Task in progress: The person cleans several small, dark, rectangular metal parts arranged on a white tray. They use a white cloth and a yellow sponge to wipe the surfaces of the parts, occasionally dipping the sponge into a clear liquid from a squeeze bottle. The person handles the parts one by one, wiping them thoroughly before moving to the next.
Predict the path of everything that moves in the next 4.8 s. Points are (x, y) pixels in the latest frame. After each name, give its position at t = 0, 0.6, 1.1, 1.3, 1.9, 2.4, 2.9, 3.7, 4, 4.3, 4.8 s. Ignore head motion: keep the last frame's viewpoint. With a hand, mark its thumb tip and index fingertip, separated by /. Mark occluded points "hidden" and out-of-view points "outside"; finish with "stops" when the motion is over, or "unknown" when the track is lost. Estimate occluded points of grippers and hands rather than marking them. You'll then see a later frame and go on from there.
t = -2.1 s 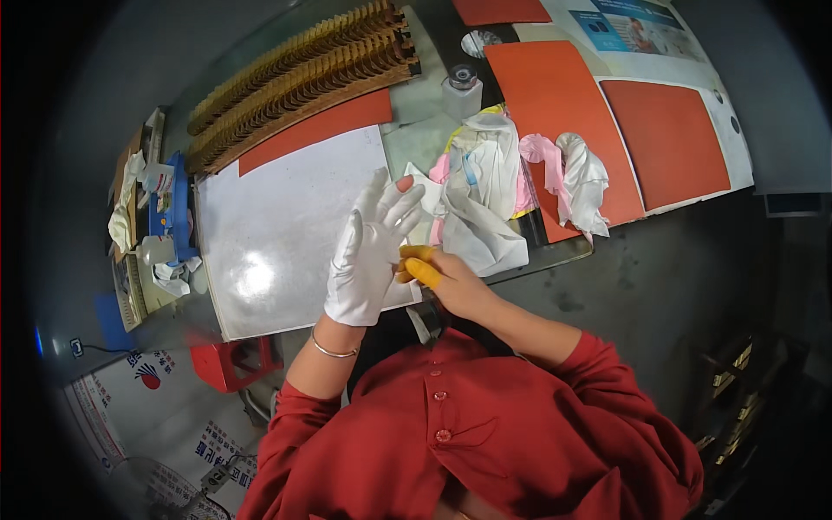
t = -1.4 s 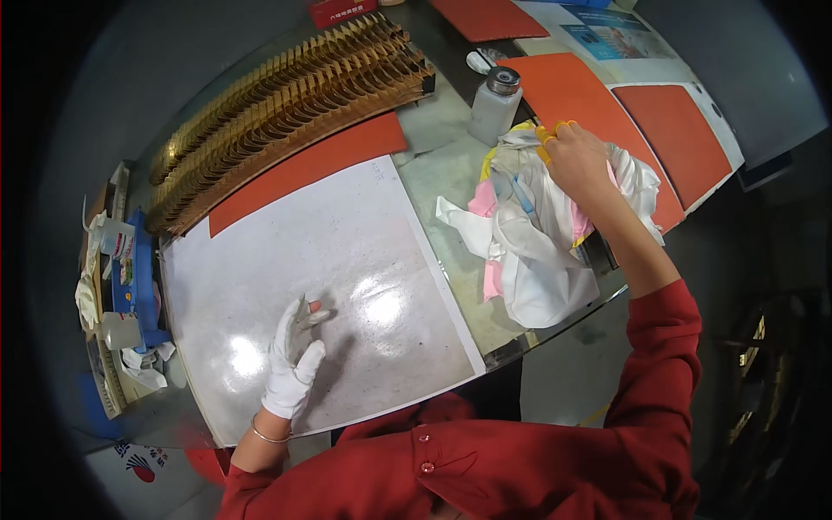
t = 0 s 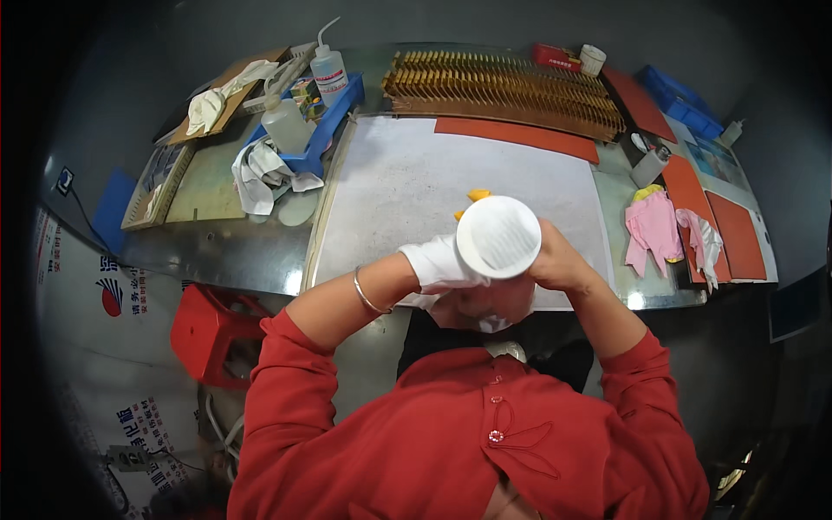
large round pad wrapped in white cloth: (497, 247) (525, 225) (543, 245) (565, 262) (596, 271) (588, 357) (556, 328) (548, 334) (556, 316) (518, 299) (450, 290)
left hand: (496, 279)/(511, 259) (556, 225)/(549, 196) (558, 243)/(566, 228) (574, 277)/(591, 240) (575, 316)/(579, 236) (600, 339)/(615, 292) (524, 249)/(533, 263) (550, 282)/(550, 254) (546, 287)/(540, 247) (515, 265)/(510, 239) (374, 227)/(365, 207)
right hand: (494, 264)/(483, 218) (514, 234)/(518, 210) (571, 272)/(578, 224) (561, 289)/(554, 218) (597, 279)/(586, 259) (579, 313)/(561, 317) (520, 281)/(529, 279) (582, 298)/(577, 285) (582, 293)/(568, 277) (526, 281)/(521, 264) (443, 254)/(426, 241)

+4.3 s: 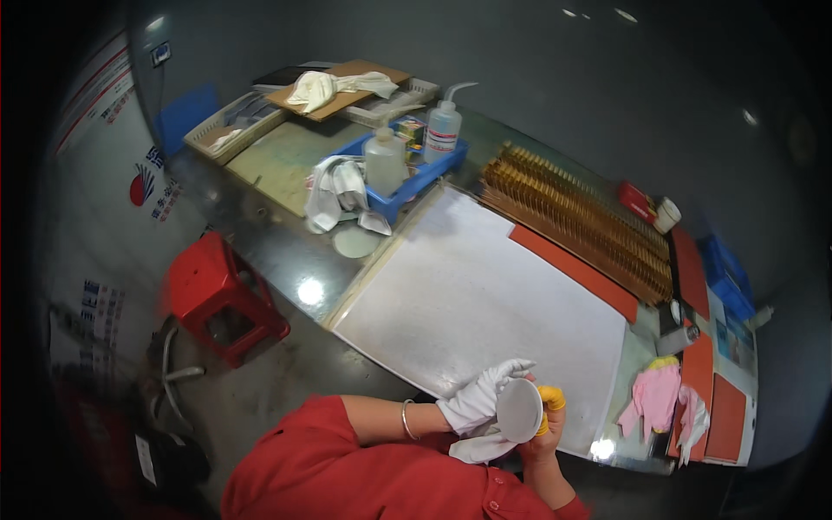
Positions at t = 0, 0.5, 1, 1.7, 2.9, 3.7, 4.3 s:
large round pad wrapped in white cloth: (512, 419) (448, 384) (624, 454) (605, 442) (608, 445) (604, 445) (591, 438)
left hand: (524, 389)/(529, 363) (423, 301)/(421, 276) (462, 279)/(474, 219) (649, 296)/(664, 254) (660, 301)/(666, 266) (564, 371)/(582, 343) (531, 362)/(563, 328)
right hand: (530, 410)/(533, 394) (476, 361)/(465, 342) (660, 442)/(652, 416) (626, 423)/(626, 415) (622, 429)/(623, 420) (621, 424)/(610, 417) (606, 418)/(602, 409)

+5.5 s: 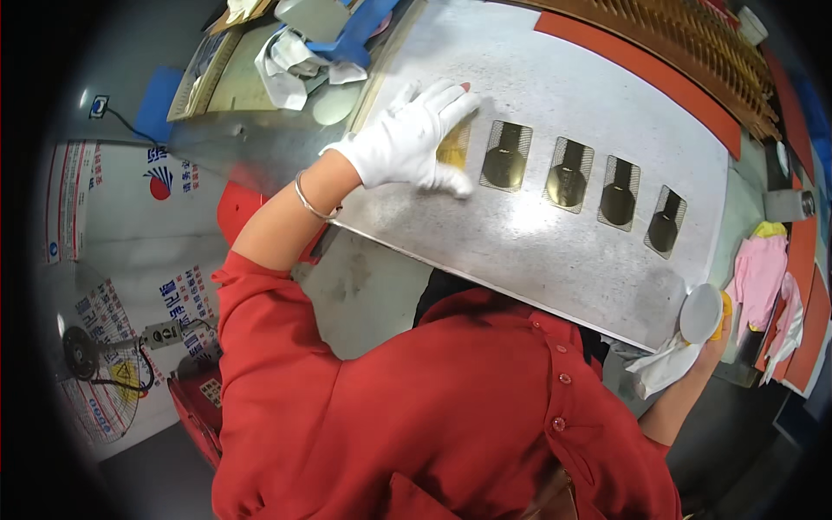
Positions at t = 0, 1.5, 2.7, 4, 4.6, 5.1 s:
left hand: (465, 177)/(474, 94) (549, 124)/(549, 107) (690, 208)/(666, 165) (747, 232)/(710, 175) (661, 251)/(688, 190) (515, 110)/(517, 100)
right hand: (715, 311)/(712, 294) (719, 313)/(714, 295) (707, 308)/(703, 291) (697, 307)/(697, 286) (695, 307)/(694, 289) (710, 307)/(706, 292)

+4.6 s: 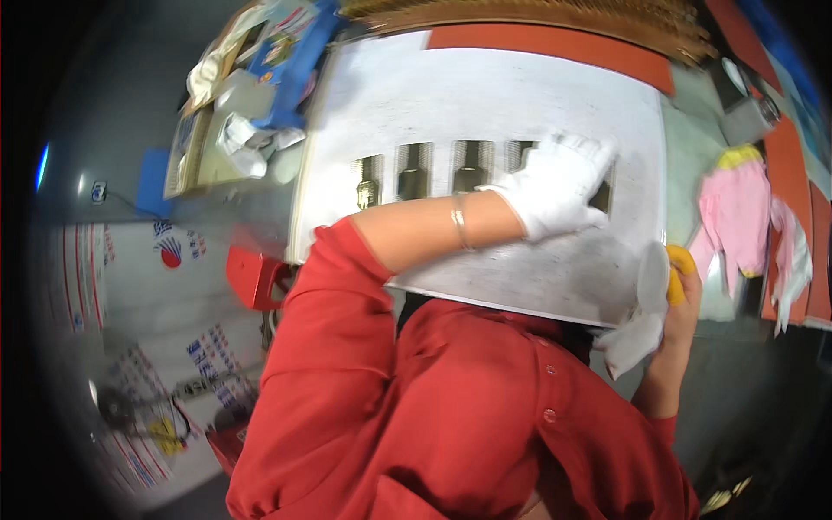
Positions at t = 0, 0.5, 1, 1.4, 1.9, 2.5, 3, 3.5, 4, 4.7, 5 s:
large round pad wrapped in white cloth: (646, 302) (655, 294) (452, 75) (286, 74) (735, 303) (745, 269) (748, 255) stops
small bluish round pad wrapped in white cloth: (794, 266) (794, 266) (794, 266) (794, 266) (794, 266) (794, 266) (794, 276) (678, 278) (503, 266) (528, 248) (495, 305)
left hand: (600, 218)/(610, 146) (395, 135)/(416, 120) (252, 132)/(228, 114) (226, 174)/(208, 162) (306, 132)/(287, 88) (733, 221)/(755, 188) (731, 278)/(757, 241) (669, 330)/(704, 234) (510, 281)/(528, 254) (507, 320)/(523, 297) (449, 318)/(452, 236)
right hand: (661, 268)/(658, 250) (682, 265)/(676, 249) outside (449, 8)/(412, 10) (757, 220)/(764, 215) (751, 193)/(757, 182) (804, 257)/(809, 246) (703, 251)/(686, 220) (564, 284)/(575, 239) (507, 261)/(489, 232) (435, 272)/(436, 271)

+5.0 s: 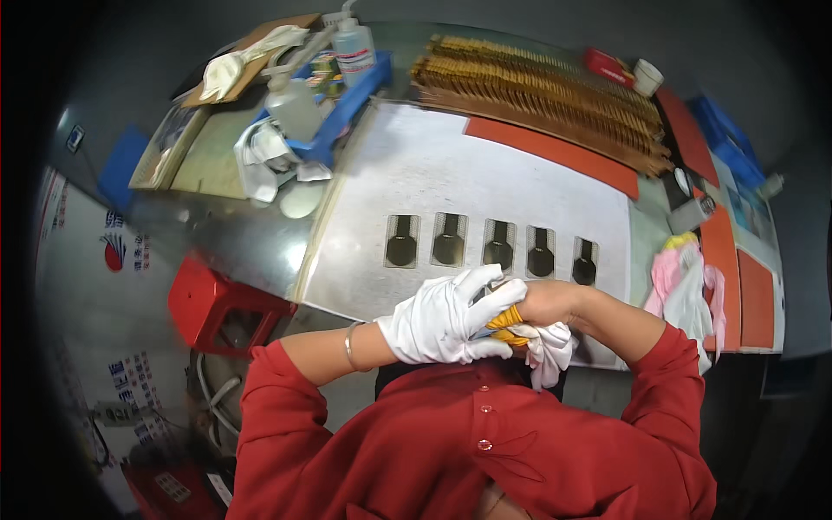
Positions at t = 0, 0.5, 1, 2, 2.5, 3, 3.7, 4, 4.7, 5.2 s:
small bluish round pad wrapped in white cloth: (539, 344) (358, 222) (345, 74) (323, 54) (436, 72) (680, 381) (681, 371) (679, 372) (622, 319) (612, 288)
left hand: (501, 358)/(517, 289) (322, 196)/(372, 200) (309, 120)/(269, 105) (324, 113)/(296, 102) (297, 97)/(262, 81) (674, 298)/(692, 286) (678, 295)/(683, 290) (685, 298)/(690, 294) (558, 291)/(573, 233) (568, 286)/(568, 232)
right hand: (485, 322)/(474, 324) (359, 224)/(351, 210) (370, 39)/(360, 39) (337, 27)/(326, 26) (435, 38)/(421, 34) (688, 337)/(686, 337) (658, 338)/(663, 338) (672, 354)/(678, 351) (604, 267)/(612, 263) (591, 239)/(594, 235)

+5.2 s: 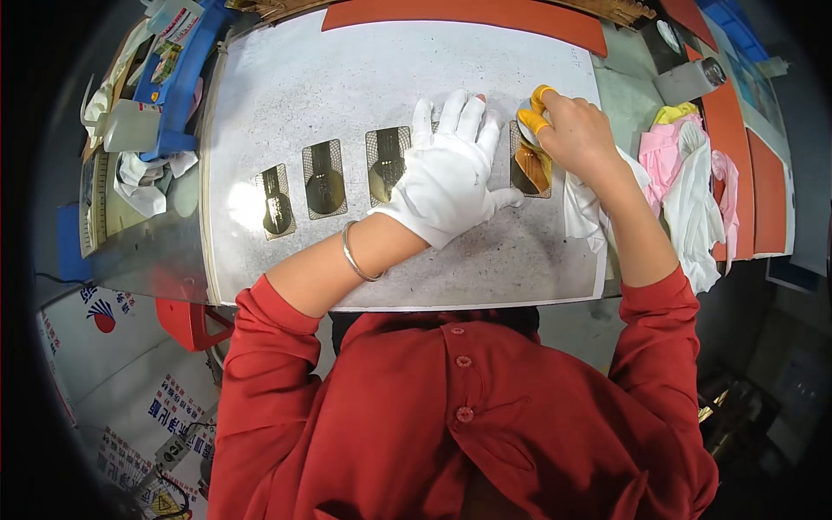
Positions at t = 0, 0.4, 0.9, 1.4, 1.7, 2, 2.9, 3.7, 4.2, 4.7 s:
small bluish round pad wrapped in white cloth: (578, 188) (575, 189) (568, 203) (567, 223) (566, 232) (563, 248) (571, 277) (509, 192) (508, 221) (508, 249)
left hand: (511, 192)/(495, 117) (516, 187)/(498, 110) (514, 189)/(501, 111) (517, 188)/(516, 115) (519, 187)/(516, 115) (517, 205)/(513, 111) (499, 212)/(515, 108) (449, 190)/(422, 110) (451, 186)/(432, 109) (452, 211)/(436, 113)
right hand: (538, 118)/(543, 110) (533, 117)/(542, 112) (538, 132)/(545, 127) (526, 146)/(544, 148) (525, 157)/(545, 158) (523, 173)/(546, 175) (523, 223)/(545, 224) (464, 122)/(473, 117) (463, 147)/(481, 143) (458, 180)/(484, 180)

